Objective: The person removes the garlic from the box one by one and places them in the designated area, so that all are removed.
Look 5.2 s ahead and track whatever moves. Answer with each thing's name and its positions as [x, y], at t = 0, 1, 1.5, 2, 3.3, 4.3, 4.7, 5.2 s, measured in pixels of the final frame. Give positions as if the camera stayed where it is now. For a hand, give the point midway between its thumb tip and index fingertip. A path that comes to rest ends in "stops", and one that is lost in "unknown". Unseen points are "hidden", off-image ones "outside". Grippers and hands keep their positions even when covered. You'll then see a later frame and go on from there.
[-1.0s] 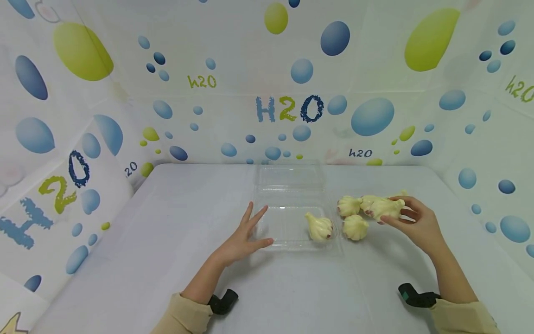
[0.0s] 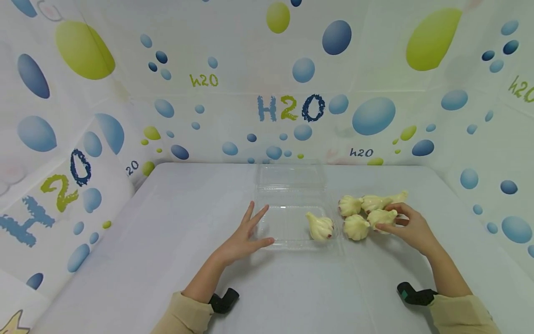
right hand: [375, 216] [375, 217] [373, 216] [377, 213] [375, 202] [331, 206] [318, 211] [303, 216]

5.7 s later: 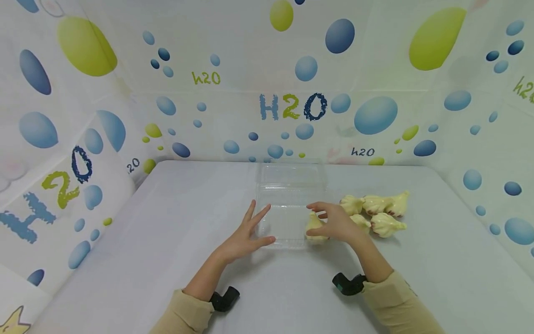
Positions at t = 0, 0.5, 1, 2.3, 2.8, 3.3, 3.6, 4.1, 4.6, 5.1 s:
pale yellow garlic bulb: [316, 230] [312, 229] [310, 228] [329, 218] [354, 211] [374, 208] [385, 208] [400, 206] [416, 208] [417, 216]
right hand: [301, 220] [299, 225] [298, 227] [320, 214] [344, 208] [364, 204] [378, 202] [394, 202] [409, 203] [411, 211]

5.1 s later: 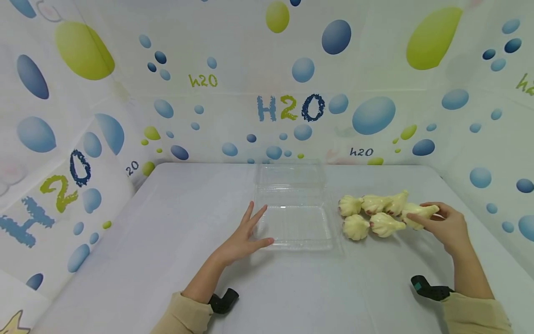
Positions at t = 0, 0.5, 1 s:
pale yellow garlic bulb: [416, 216] [408, 223] hidden
right hand: [410, 211] [400, 218] unknown

